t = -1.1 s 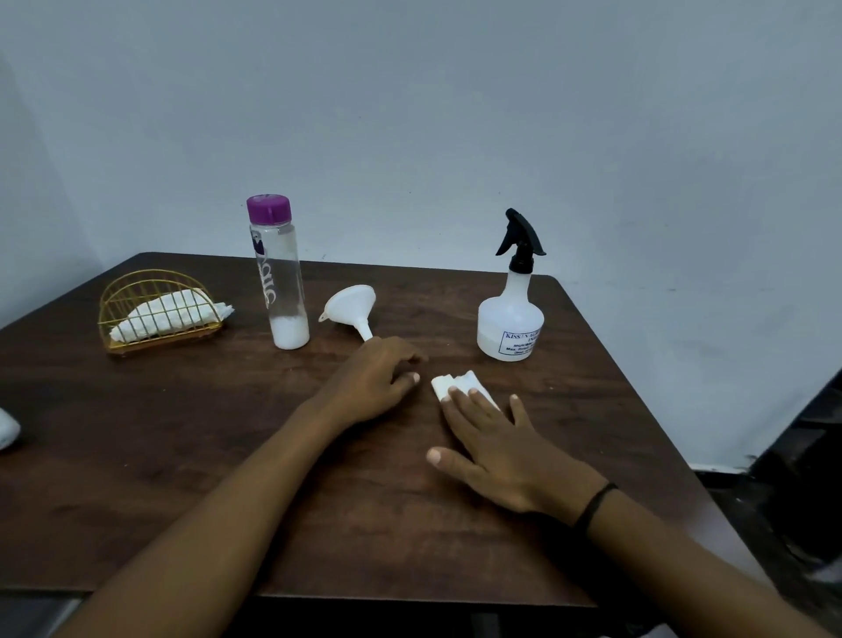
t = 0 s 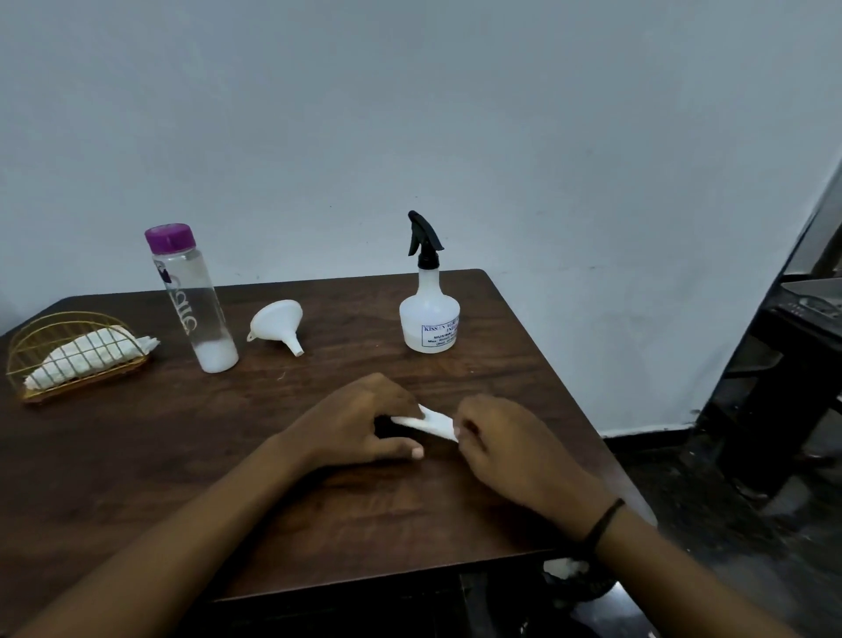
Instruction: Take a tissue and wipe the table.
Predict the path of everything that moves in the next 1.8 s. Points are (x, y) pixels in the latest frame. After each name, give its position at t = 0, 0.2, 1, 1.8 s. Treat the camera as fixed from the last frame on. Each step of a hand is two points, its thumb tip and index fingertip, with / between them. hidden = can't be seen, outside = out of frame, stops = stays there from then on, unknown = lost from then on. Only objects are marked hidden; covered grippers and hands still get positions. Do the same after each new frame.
white tissue: (432, 422) (480, 414) (647, 412) (597, 517)
left hand: (423, 442)/(424, 419) (447, 397)/(448, 397) (603, 361)/(599, 349) (628, 383)/(620, 373)
right hand: (458, 431)/(462, 441) (487, 394)/(487, 403) (690, 409)/(690, 414) (598, 491)/(603, 497)

